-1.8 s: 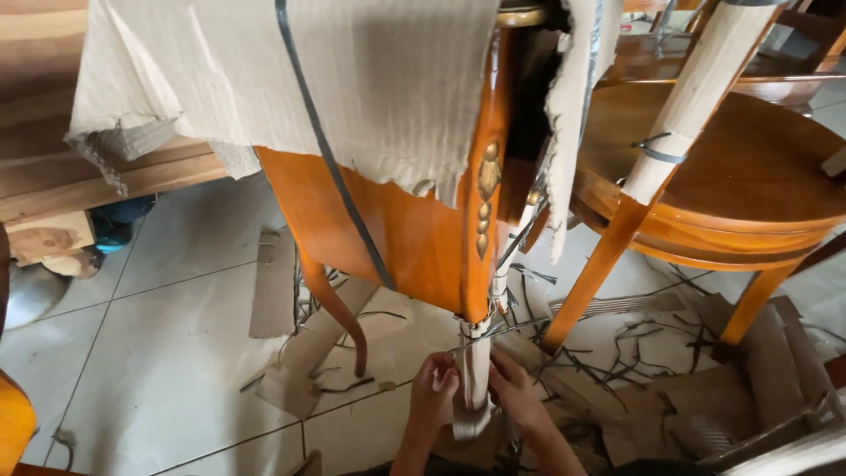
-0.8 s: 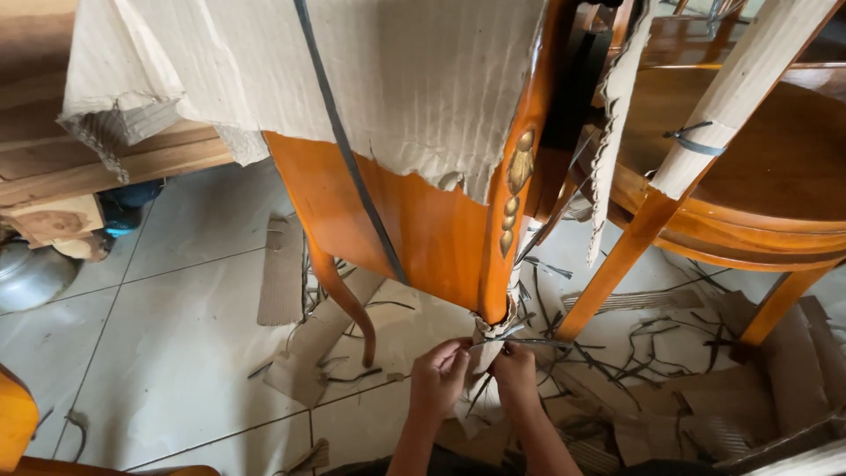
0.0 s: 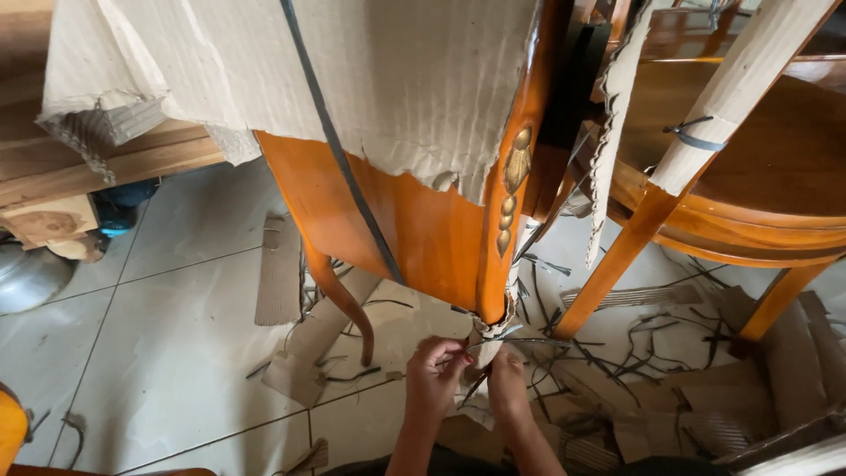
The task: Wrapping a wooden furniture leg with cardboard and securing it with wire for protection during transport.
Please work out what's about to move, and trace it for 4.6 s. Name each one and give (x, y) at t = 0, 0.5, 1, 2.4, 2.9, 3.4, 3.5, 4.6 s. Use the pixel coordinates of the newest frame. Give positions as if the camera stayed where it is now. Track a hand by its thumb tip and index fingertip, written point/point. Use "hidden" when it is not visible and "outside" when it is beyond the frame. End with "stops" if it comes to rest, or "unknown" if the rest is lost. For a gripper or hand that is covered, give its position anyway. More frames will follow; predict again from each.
corrugated cardboard leg wrap: (481, 365) (478, 369) (480, 370) (483, 373) (493, 366) (490, 351) (491, 351) (530, 400)
black tie strip: (476, 378) (477, 376) (483, 343) (460, 368) (487, 374) (509, 377) (512, 380) (531, 369)
left hand: (469, 357)/(465, 349) (472, 354)/(488, 336) (465, 352)/(470, 341) (462, 369)/(460, 356) (485, 374)/(486, 373) (510, 382)/(519, 382) (510, 377)/(521, 375) (506, 370)/(504, 381)
right hand: (500, 347)/(476, 369) (488, 361)/(484, 359) (506, 352)/(513, 371) (465, 365)/(465, 371) (489, 356)/(481, 366) (505, 351)/(504, 367) (503, 354)/(504, 369) (554, 377)/(540, 353)

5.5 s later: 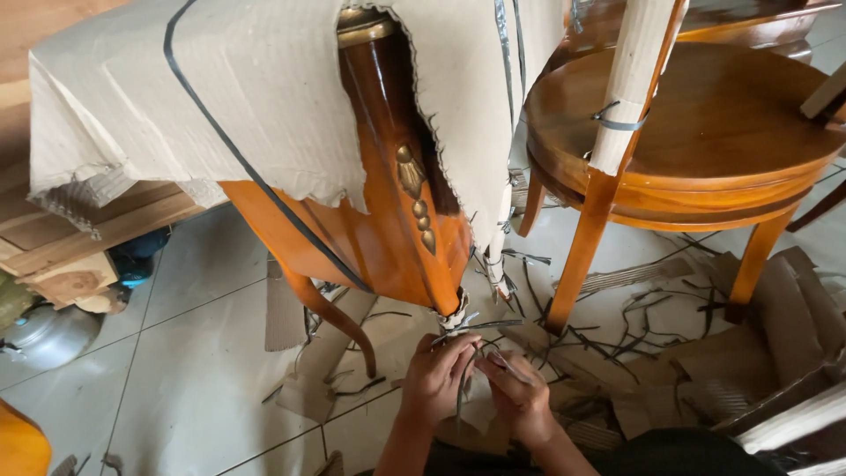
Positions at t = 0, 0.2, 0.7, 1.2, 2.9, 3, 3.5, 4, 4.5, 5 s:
black tie strip: (476, 352) (473, 354) (476, 359) (466, 351) (446, 369) (446, 371) (449, 367) (457, 358) (442, 357) (430, 343)
left hand: (470, 349)/(478, 337) (472, 348)/(479, 333) (466, 367)/(477, 334) (458, 366)/(459, 343) (419, 401)/(421, 394) (403, 398)/(397, 397) (438, 378)/(446, 386) (433, 346)/(430, 355) (431, 337)/(432, 344) (406, 348)/(393, 341)
right hand: (486, 372)/(479, 363) (472, 366)/(469, 360) (471, 358)/(468, 350) (469, 351)/(465, 345) (462, 361)/(461, 357) (463, 359)/(462, 357) (460, 358)/(459, 354) (477, 367)/(474, 355) (470, 391)/(452, 395) (628, 355)/(618, 336)

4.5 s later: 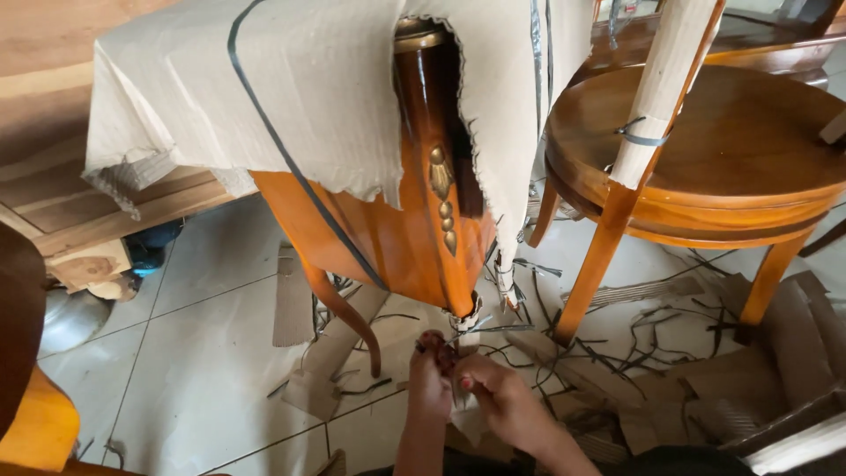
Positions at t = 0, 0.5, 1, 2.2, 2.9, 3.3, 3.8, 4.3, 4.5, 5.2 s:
black tie strip: (449, 356) (436, 344) (435, 347) (451, 350) (457, 357) (461, 374) (459, 360) (451, 354) stops
left hand: (438, 337)/(439, 343) (412, 346)/(400, 339) (395, 344)/(405, 345) (448, 351)/(441, 344) (456, 361)/(463, 356) (463, 361)/(466, 353) (461, 361)/(459, 354) (457, 362)/(459, 359) (459, 362)/(456, 356) (455, 369)/(452, 359)
right hand: (476, 389)/(459, 391) (633, 366)/(624, 347) (443, 382)/(441, 373) (484, 362)/(456, 359) (477, 374)/(465, 373) (468, 402)/(467, 395) (467, 364)/(467, 360) (455, 357)/(469, 345) (453, 355)/(453, 353) (464, 361)/(458, 351)

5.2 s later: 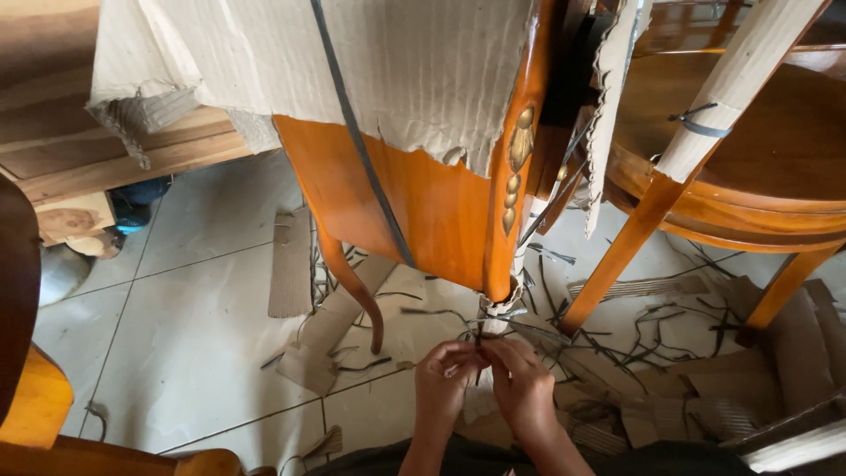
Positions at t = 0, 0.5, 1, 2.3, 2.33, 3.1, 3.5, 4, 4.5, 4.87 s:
left hand: (481, 359)/(477, 349) (471, 358)/(478, 348) (479, 350)/(479, 342) (459, 343)/(467, 344) (461, 343)/(466, 342) (462, 330)/(458, 326) (457, 330)/(454, 330) (460, 370)/(449, 359) (457, 397)/(463, 388) (459, 382)/(467, 383)
right hand: (493, 352)/(486, 341) (485, 359)/(485, 345) (488, 356)/(478, 349) (501, 362)/(500, 358) (501, 362)/(500, 358) (538, 368)/(503, 350) (542, 354)/(523, 358) (538, 387)/(532, 386) (484, 397)/(493, 371) (476, 392)/(478, 369)

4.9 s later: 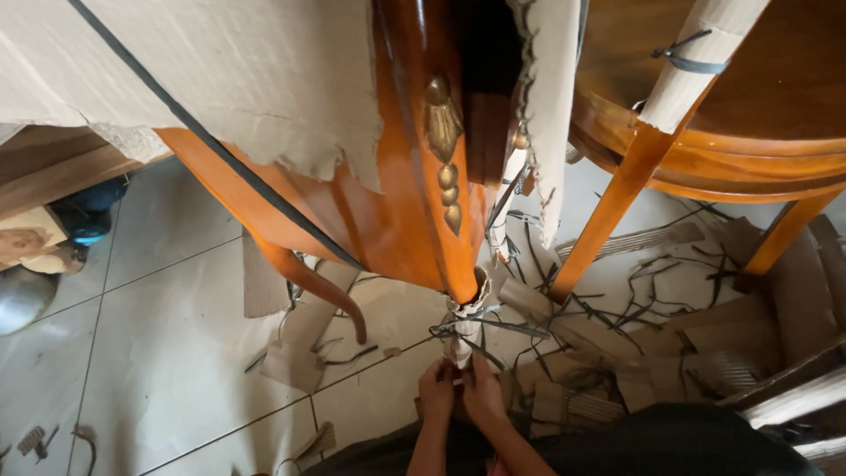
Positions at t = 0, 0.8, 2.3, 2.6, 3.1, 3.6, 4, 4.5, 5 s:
left hand: (448, 364)/(457, 364) (457, 357)/(451, 343) (450, 359)/(449, 347) (445, 353)/(450, 341) (448, 341)/(450, 340) (443, 344)/(455, 317) (455, 355)/(459, 352) (464, 356)/(455, 349) (459, 356)/(453, 350)
right hand: (467, 372)/(468, 347) (479, 389)/(482, 366) (460, 361)/(460, 355) (456, 358)/(452, 345) (457, 357)/(459, 358) (452, 353)/(446, 347) (453, 355)/(453, 361) (468, 398)/(465, 376) (499, 351)/(495, 349)

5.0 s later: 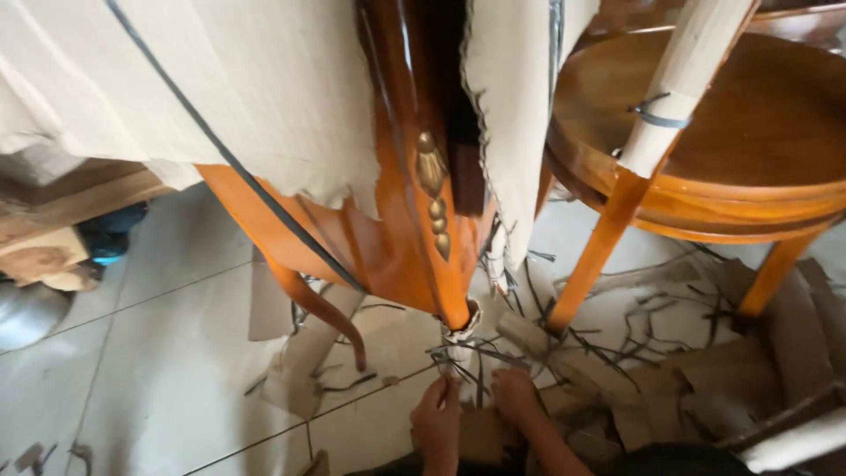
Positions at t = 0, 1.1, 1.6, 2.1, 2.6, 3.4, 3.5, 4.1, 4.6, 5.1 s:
black tie strip: (480, 386) (513, 357) (446, 363) (443, 369) (462, 394) (462, 402) (461, 403) (474, 397) (483, 396) (462, 392)
left hand: (453, 384)/(447, 378) (446, 387)/(446, 375) (435, 374)/(429, 340) (442, 373)/(441, 373) (444, 387)/(453, 389) (489, 446)/(488, 453) (490, 444)/(492, 453) (468, 395)/(471, 393) (479, 398)/(480, 397) (464, 404)/(473, 406)
right hand: (495, 384)/(491, 382) (524, 363)/(518, 373) (471, 353)/(464, 356) (476, 362)/(468, 363) (482, 396)/(476, 392) (462, 419)/(456, 414) (463, 423)/(462, 426) (483, 404)/(479, 415) (492, 401)/(492, 390) (465, 380)/(478, 381)

